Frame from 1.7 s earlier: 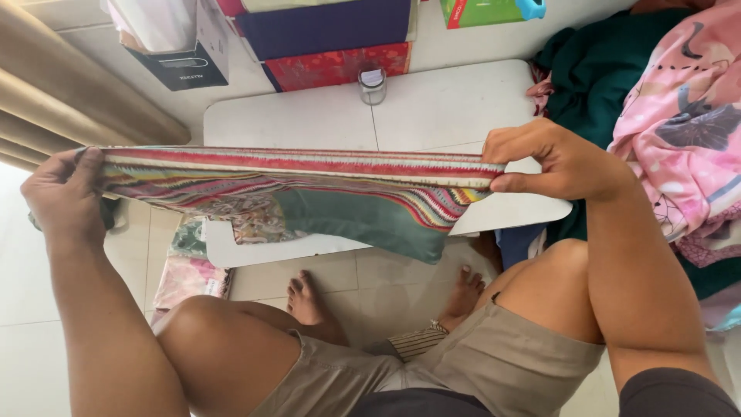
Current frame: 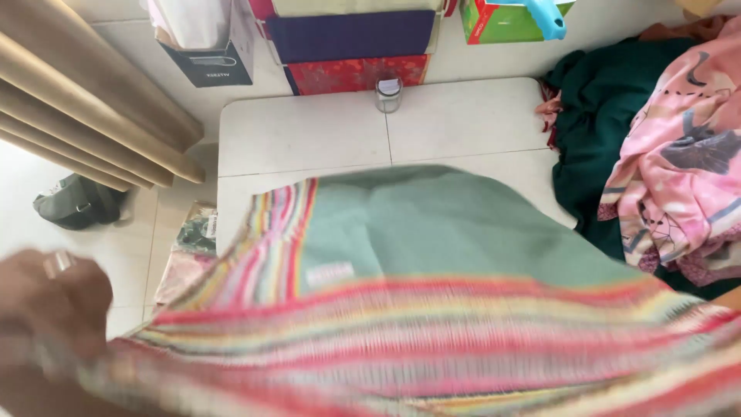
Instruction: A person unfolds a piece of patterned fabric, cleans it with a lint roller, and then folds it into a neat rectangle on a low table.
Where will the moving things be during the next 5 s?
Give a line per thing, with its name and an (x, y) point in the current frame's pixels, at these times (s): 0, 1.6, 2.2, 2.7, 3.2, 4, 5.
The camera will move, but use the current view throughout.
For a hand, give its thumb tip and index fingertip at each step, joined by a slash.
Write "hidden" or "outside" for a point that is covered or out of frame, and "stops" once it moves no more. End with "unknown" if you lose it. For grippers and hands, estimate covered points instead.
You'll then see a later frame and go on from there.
striped green patterned fabric: (405, 295) (365, 188) (371, 167) (376, 182) (383, 187) (379, 178) (379, 178)
left hand: (111, 306)/(106, 304) (117, 113)/(114, 110) (191, 100)/(190, 96) (243, 121)/(241, 119) (269, 110)/(255, 103) (326, 196)/(299, 166) (335, 155)/(308, 118)
right hand: (652, 111)/(672, 123) (612, 82)/(615, 56) (538, 77)/(543, 69) (497, 104)/(498, 94) (478, 103)/(494, 74) (436, 180)/(444, 142) (442, 138)/(454, 93)

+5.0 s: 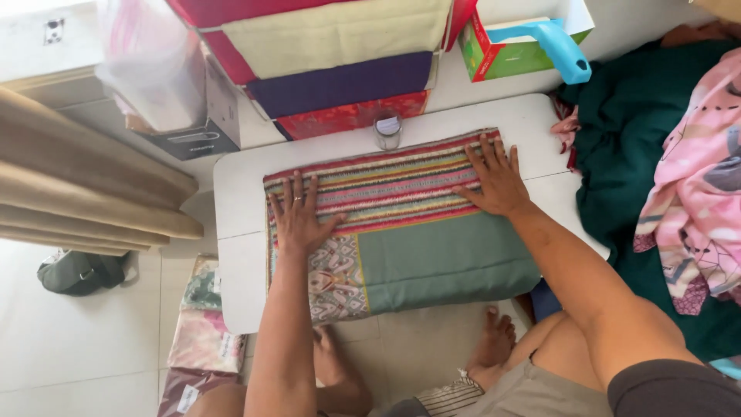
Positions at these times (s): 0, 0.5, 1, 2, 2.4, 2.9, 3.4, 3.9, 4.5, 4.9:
blue lint roller: (548, 39) (548, 39) (473, 131) (457, 272) (528, 245) (326, 303) (346, 299) (521, 262) (341, 268) (288, 274)
left hand: (346, 218)/(315, 179) (323, 214)/(316, 187) (303, 262)/(298, 238) (304, 309)/(308, 248) (301, 310)/(307, 252) (273, 258)/(283, 240) (292, 290)/(296, 248) (289, 299)/(294, 254) (285, 249)/(289, 234) (273, 263)/(276, 239)
right hand: (457, 191)/(468, 144) (523, 47)/(591, 6) (513, 165)/(509, 130) (504, 275)/(469, 261) (576, 255)/(543, 239) (352, 307)/(331, 296) (375, 306)/(352, 295) (548, 264)/(529, 254) (361, 269)/(346, 261) (312, 277)/(294, 266)

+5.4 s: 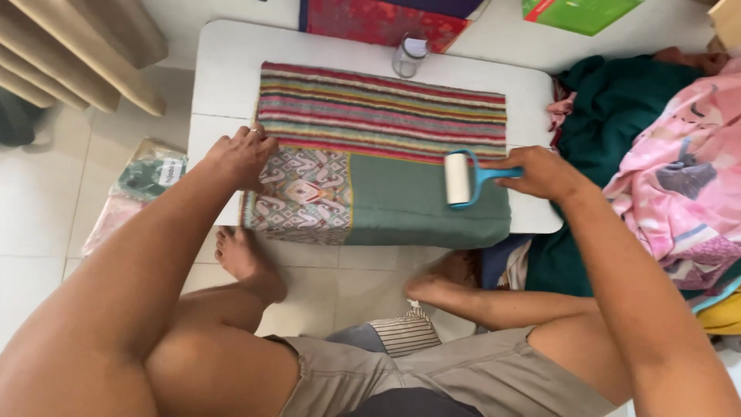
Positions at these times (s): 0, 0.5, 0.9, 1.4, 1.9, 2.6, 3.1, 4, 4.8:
blue lint roller: (469, 178) (480, 174) (330, 151) (296, 133) (491, 153) (331, 123) (296, 113) (436, 112) (273, 93)
left hand: (262, 194)/(269, 147) (246, 153)/(258, 145) (238, 128)/(242, 119) (243, 167)/(253, 134) (255, 172)/(259, 151) (237, 121)/(237, 111) (244, 141)/(253, 111) (236, 111)/(241, 100) (232, 96)/(256, 58)
right hand: (496, 185)/(482, 167) (513, 178)/(494, 161) (359, 155)/(344, 134) (324, 144)/(311, 127) (516, 158)/(506, 142) (355, 126)/(342, 112) (323, 116)/(311, 103) (466, 117)/(461, 101) (297, 94)/(290, 85)

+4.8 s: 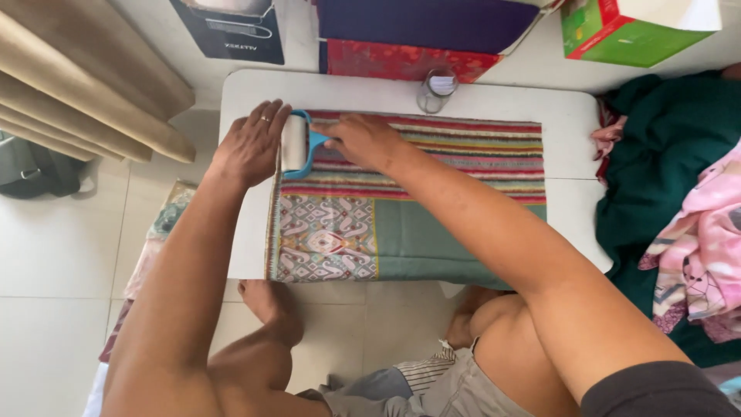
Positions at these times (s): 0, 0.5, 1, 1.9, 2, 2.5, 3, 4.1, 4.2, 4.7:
blue lint roller: (301, 144) (483, 145) (561, 150) (545, 143) (528, 159) (500, 129) (502, 212) (450, 138) (450, 166) (410, 166)
left hand: (262, 148)/(284, 108) (296, 198)/(301, 141) (297, 196)/(301, 141) (302, 198)/(310, 142) (306, 197)/(309, 142) (309, 200)/(308, 142) (310, 206)/(311, 147) (305, 203)/(305, 143) (306, 204)/(306, 143) (300, 198)/(301, 141)
right hand: (325, 144)/(317, 134) (518, 148)/(504, 136) (588, 169)/(586, 147) (562, 160)/(563, 145) (547, 179)/(549, 162) (511, 151)/(513, 130) (508, 234)/(512, 214) (450, 159)/(456, 139) (448, 191)/(455, 169) (408, 191)/(416, 171)

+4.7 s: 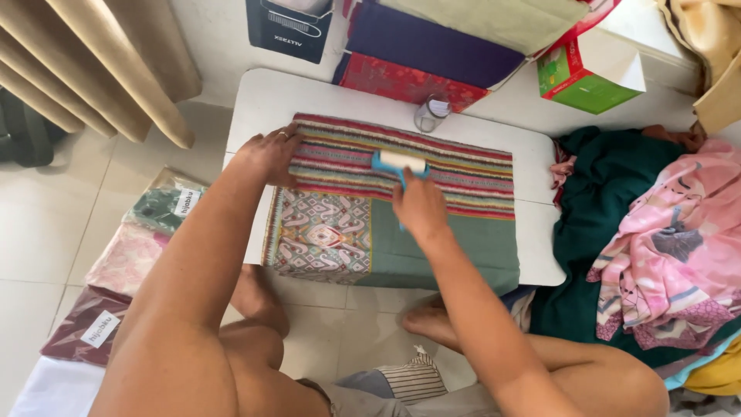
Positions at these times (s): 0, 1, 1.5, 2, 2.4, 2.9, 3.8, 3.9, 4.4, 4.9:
blue lint roller: (402, 167) (374, 168) (371, 168) (347, 159) (342, 129) (318, 172) (302, 176) (303, 193) (305, 252) (300, 243)
left hand: (295, 187)/(302, 135) (294, 186)/(299, 134) (293, 184)/(298, 132) (292, 184)/(298, 132) (287, 181)/(296, 133) (284, 152)/(296, 122) (267, 138)/(284, 131) (276, 152)/(296, 146) (284, 166)/(304, 159) (299, 184)/(304, 162)
right hand: (398, 188)/(405, 173) (372, 187)/(377, 171) (367, 194)/(374, 175) (346, 180)/(349, 162) (337, 154)/(344, 134) (317, 197)/(321, 177) (295, 207)/(307, 181) (293, 222)/(304, 198) (299, 280)/(307, 254) (329, 267)/(314, 245)

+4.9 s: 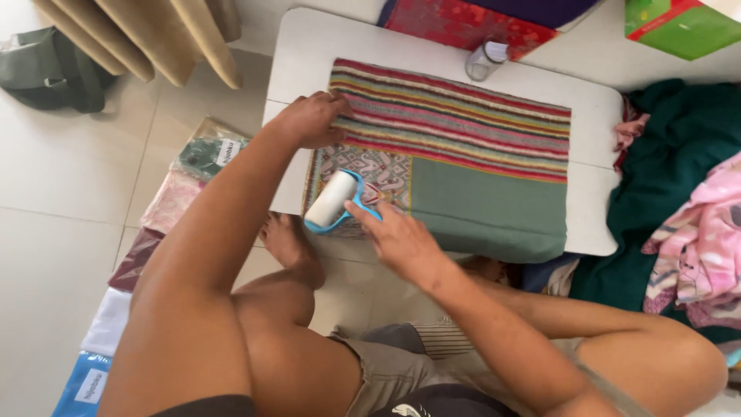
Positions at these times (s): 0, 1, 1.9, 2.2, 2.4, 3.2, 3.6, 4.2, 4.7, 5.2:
blue lint roller: (338, 203) (596, 235) (573, 115) (581, 143) (577, 194) (540, 167) (544, 117) (528, 246) (504, 136) (502, 126)
left hand: (339, 139)/(345, 116) (325, 172)/(357, 118) (324, 177)/(355, 120) stops
right hand: (367, 230)/(352, 206) (624, 250)/(610, 237) (586, 129)/(587, 119) (583, 162)/(586, 149) (581, 217)/(582, 202) (540, 189)/(542, 175) (541, 137)/(550, 120) (526, 274)/(527, 252) (503, 158)/(507, 140) (498, 147)/(505, 129)

